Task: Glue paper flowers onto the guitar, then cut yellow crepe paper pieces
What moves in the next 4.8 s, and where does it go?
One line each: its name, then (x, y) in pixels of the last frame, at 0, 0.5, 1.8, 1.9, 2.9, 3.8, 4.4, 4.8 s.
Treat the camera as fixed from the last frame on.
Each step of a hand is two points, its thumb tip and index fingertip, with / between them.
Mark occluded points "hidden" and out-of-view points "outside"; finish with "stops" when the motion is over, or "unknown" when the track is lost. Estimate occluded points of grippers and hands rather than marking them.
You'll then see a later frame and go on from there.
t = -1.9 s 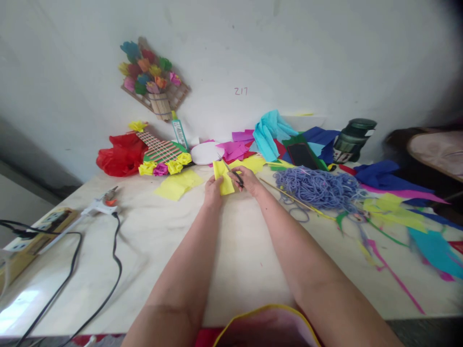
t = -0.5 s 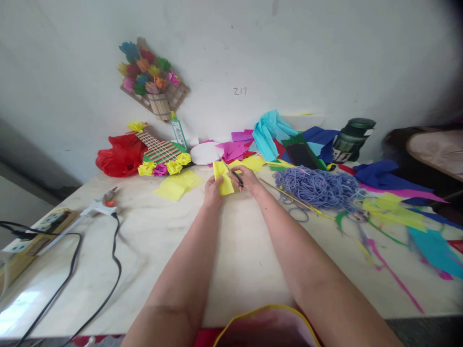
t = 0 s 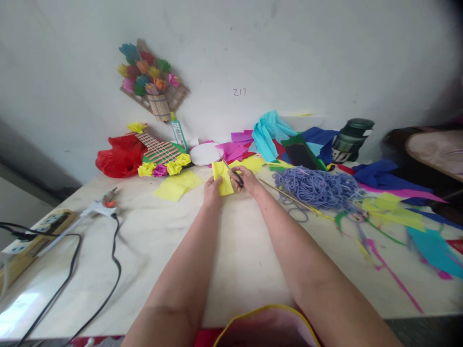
black-handled scissors: (234, 175) (235, 176) (246, 174) (244, 175) (259, 179) stops
right hand: (228, 173)/(231, 172) (229, 173)/(232, 171) (251, 173)/(250, 172) (244, 168)/(245, 173) (234, 175)/(233, 175) (240, 172)/(238, 171) (236, 172)/(236, 180) (239, 170)/(239, 176)

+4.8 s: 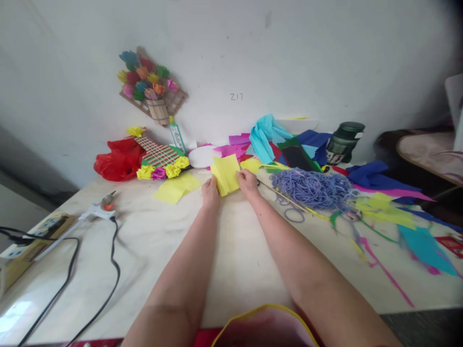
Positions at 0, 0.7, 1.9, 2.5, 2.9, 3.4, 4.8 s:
left hand: (216, 174)/(221, 176) (225, 183)/(211, 173) (218, 182)/(216, 178) (224, 184)/(223, 181) (227, 183)/(228, 180) (226, 186)/(228, 185) (221, 182)/(219, 184)
right hand: (237, 172)/(237, 178) (235, 175)/(235, 175) (250, 174)/(247, 167) (248, 173)/(248, 166) (239, 176)/(238, 169) (230, 181)/(227, 174) (232, 177)/(231, 169)

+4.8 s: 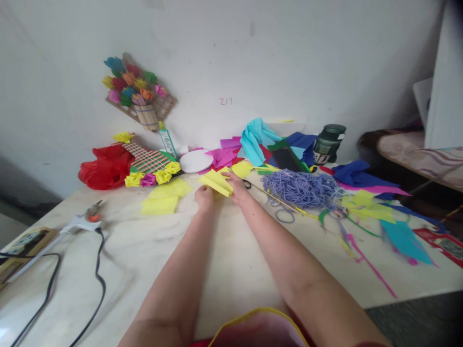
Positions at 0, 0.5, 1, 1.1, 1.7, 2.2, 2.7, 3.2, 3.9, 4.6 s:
yellow crepe paper strip: (217, 182) (213, 181) (215, 177) (218, 172) (219, 182) (215, 184) (207, 185) (222, 187) (215, 185) (225, 187)
left hand: (213, 186)/(211, 189) (195, 182)/(195, 186) (202, 176)/(207, 171) (199, 175)/(203, 169) (198, 177)/(203, 172) (193, 178)/(197, 173) (196, 179)/(199, 175) (204, 182)/(204, 182) unknown
right hand: (223, 181)/(222, 173) (233, 176)/(234, 169) (226, 174)/(226, 169) (237, 167)/(238, 162) (239, 170)/(240, 167) (234, 177)/(232, 173) (216, 184)/(215, 180) (245, 177)/(242, 173) (218, 184)/(217, 176) (237, 180)/(236, 175)

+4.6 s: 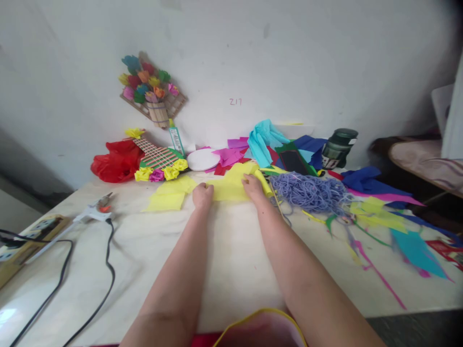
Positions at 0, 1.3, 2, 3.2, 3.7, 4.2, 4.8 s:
yellow crepe paper strip: (231, 186) (224, 189) (223, 190) (219, 191) stops
left hand: (209, 187)/(211, 191) (201, 191)/(204, 184) (207, 187)/(206, 192) (207, 190)/(202, 188) (209, 194)/(205, 189) stops
right hand: (243, 180)/(242, 175) (231, 183)/(229, 180) (231, 187)/(228, 183) (228, 190)/(226, 186) (227, 186)/(232, 192) (227, 188)/(225, 186) (228, 190)/(225, 188)

